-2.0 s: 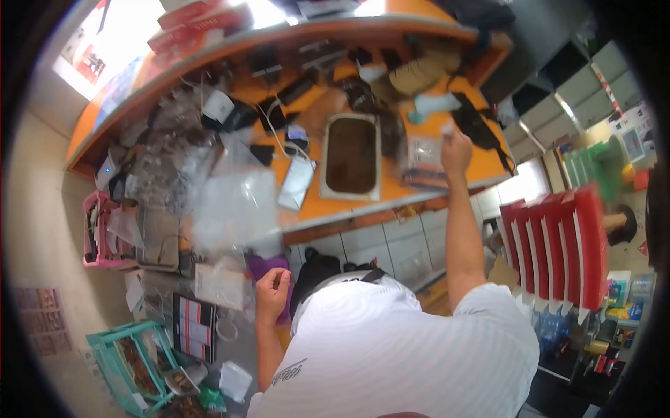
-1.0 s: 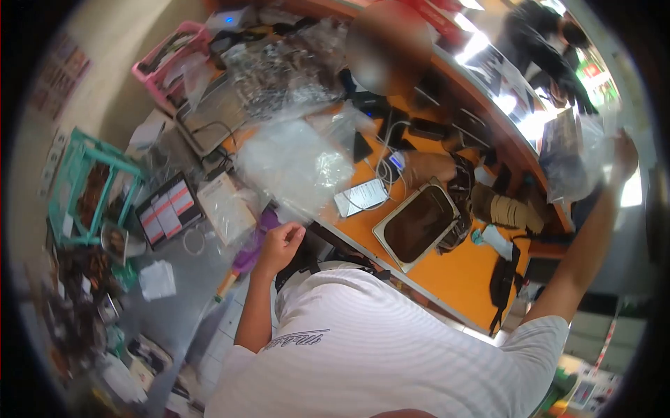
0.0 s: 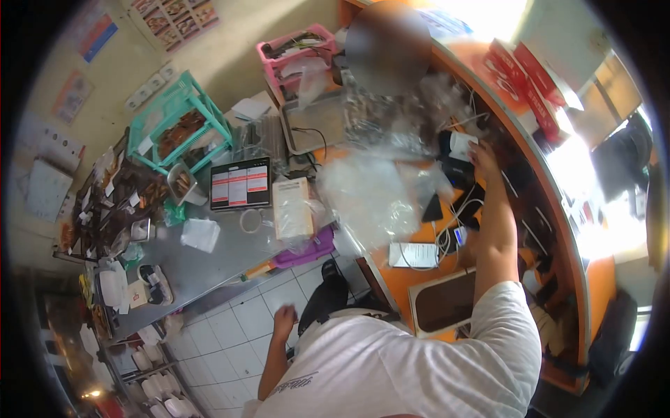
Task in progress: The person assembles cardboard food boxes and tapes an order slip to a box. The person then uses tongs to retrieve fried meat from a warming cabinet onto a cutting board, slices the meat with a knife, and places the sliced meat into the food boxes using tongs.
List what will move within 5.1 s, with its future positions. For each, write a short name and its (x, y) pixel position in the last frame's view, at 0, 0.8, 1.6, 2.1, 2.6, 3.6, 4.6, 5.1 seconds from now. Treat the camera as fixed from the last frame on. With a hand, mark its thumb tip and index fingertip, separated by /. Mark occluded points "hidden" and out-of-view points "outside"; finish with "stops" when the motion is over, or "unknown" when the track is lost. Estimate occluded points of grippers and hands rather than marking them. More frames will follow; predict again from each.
white printed order slip: (462, 146) (461, 176) (417, 205) (200, 344) (172, 370) (135, 400) hidden hidden
left hand: (292, 306)/(294, 314) (281, 314)/(287, 315) (280, 367)/(283, 370) (212, 371)/(199, 365) (179, 382)/(178, 379) (138, 406)/(138, 407) (172, 400)/(175, 399) (162, 411)/(166, 411)
right hand: (469, 143)/(476, 140) (474, 170)/(474, 169) (411, 206)/(417, 195) (208, 357)/(201, 352) (168, 377)/(163, 373) (123, 399)/(122, 398) unknown

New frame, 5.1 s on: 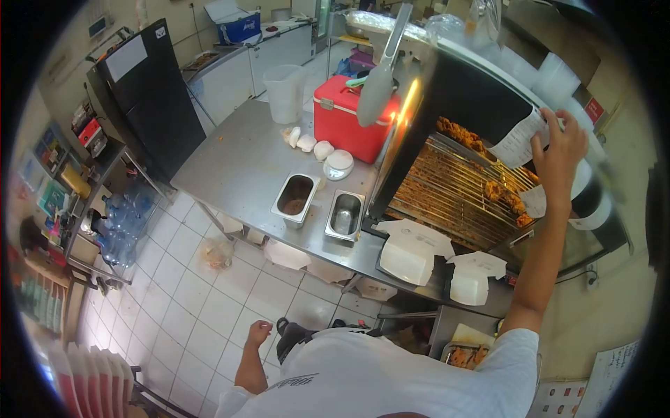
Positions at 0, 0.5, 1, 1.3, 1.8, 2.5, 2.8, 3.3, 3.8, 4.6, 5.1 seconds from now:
white printed order slip: (518, 141) (526, 137) (543, 149) (542, 154) (544, 155) stops
left hand: (271, 325)/(269, 326) (279, 337)/(278, 337) (279, 335)/(279, 337) (280, 328)/(280, 331) (342, 284)/(371, 287) (410, 356)/(419, 325) (377, 385)/(371, 339) (407, 368)/(425, 344) (451, 358)/(430, 365) (312, 308)/(322, 304) (288, 338)/(294, 332)
right hand: (545, 132)/(549, 109) (549, 139)/(557, 116) (563, 156)/(569, 138) (564, 161)/(575, 145) (329, 337)/(325, 303) (433, 336)/(424, 277) (419, 391)/(431, 356) (444, 361)/(423, 356) (412, 350)/(410, 335) (431, 390)/(427, 394) (399, 402)/(401, 403)

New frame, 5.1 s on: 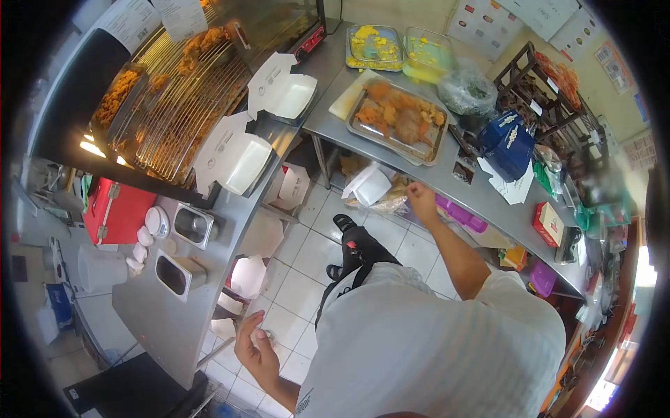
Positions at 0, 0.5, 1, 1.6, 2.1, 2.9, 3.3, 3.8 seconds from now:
metal tray of fried chicken: (399, 120) (399, 120) (404, 123) (402, 130) (372, 136) (213, 60) (184, 53) (186, 38)
left hand: (260, 328)/(259, 318) (278, 310)/(278, 299) (283, 307)/(282, 300) (281, 313)/(280, 307) (275, 318)/(275, 310) (272, 346)/(272, 342) (265, 351)/(265, 346) (264, 346)/(264, 342)
right hand: (406, 189)/(409, 186) (439, 142)/(441, 149) (437, 142)/(436, 142) (433, 156)/(432, 154) (414, 161)/(413, 152) (260, 63)/(258, 60) (212, 55)/(217, 47) (166, 45)/(170, 49)

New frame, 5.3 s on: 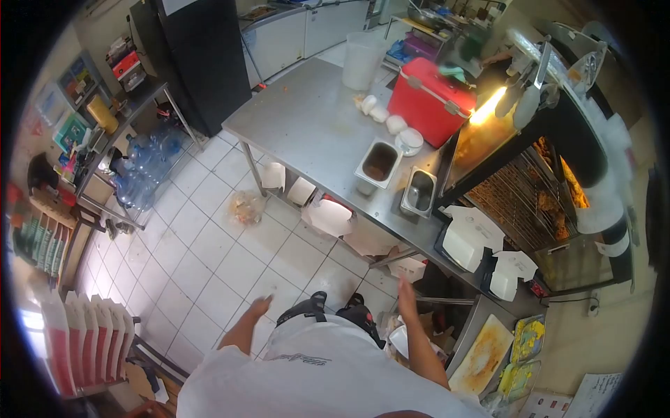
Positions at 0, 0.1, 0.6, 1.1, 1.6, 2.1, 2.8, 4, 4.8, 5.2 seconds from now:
white printed order slip: (615, 245) (615, 245) (615, 245) (615, 245) (615, 245) (615, 245) (615, 245) (615, 245) (614, 239) (625, 314)
left hand: (272, 296)/(265, 299) (260, 319)/(258, 323) (278, 270)/(284, 270) (327, 248)/(354, 249) (218, 212)/(221, 196) (177, 229)/(173, 231) (222, 376)/(211, 382) outside (625, 244)/(620, 238) (625, 317)/(622, 322)
right hand: (401, 282)/(399, 273) (395, 309)/(398, 306) (396, 299)/(390, 296) (313, 277)/(305, 253) (223, 189)/(220, 192) (164, 254)/(172, 250) (243, 392)/(248, 381) outside outside outside

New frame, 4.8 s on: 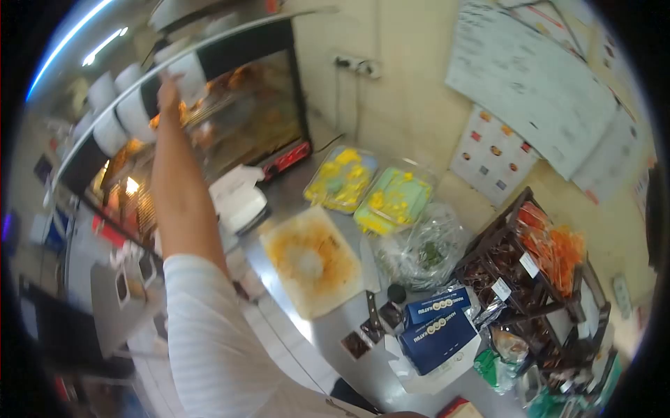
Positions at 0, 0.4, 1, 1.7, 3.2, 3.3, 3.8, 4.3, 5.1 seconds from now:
white printed order slip: (188, 77) (257, 33) hidden hidden outside outside outside outside outside
closed tan and red food box: (461, 410) (461, 410) (461, 410) (461, 410) outside outside outside outside outside
left hand: (169, 72)/(179, 73) (220, 52)/(251, 44) outside/(523, 407) outside outside outside outside outside outside
right hand: (462, 387)/(458, 389) outside outside outside outside outside outside outside outside

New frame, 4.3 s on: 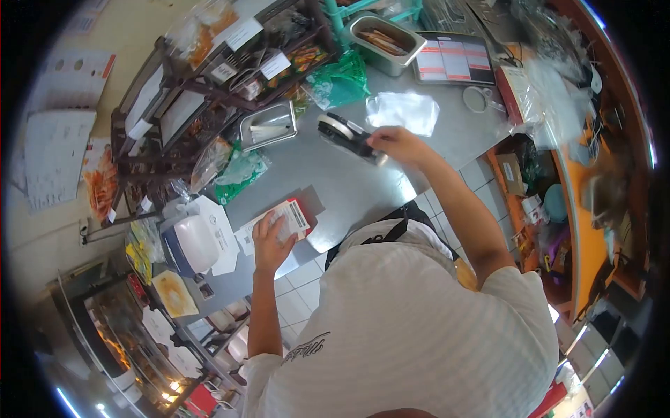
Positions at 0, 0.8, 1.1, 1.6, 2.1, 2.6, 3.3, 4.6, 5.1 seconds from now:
white printed order slip: (270, 226) (235, 240) (235, 246) (231, 250) (236, 256) (234, 258) (238, 269) (219, 366) hidden
closed tan and red food box: (283, 222) (265, 231) (263, 231) (258, 235) (255, 241) (250, 247) (250, 258) (226, 368) hidden
left hand: (293, 237)/(283, 218) (285, 227)/(272, 222) (284, 228)/(278, 223) (287, 231)/(278, 224) (287, 234)/(277, 227) (283, 240)/(280, 231) (288, 243)/(281, 232) (236, 382)/(241, 372) (209, 396)/(208, 381)
right hand: (368, 143)/(372, 145) (388, 158)/(389, 161) (390, 158)/(390, 162) (322, 205)/(328, 204) (293, 221)/(302, 217) (296, 222)/(298, 223) (299, 215)/(305, 218) (261, 380)/(243, 379) (206, 395)/(208, 388)

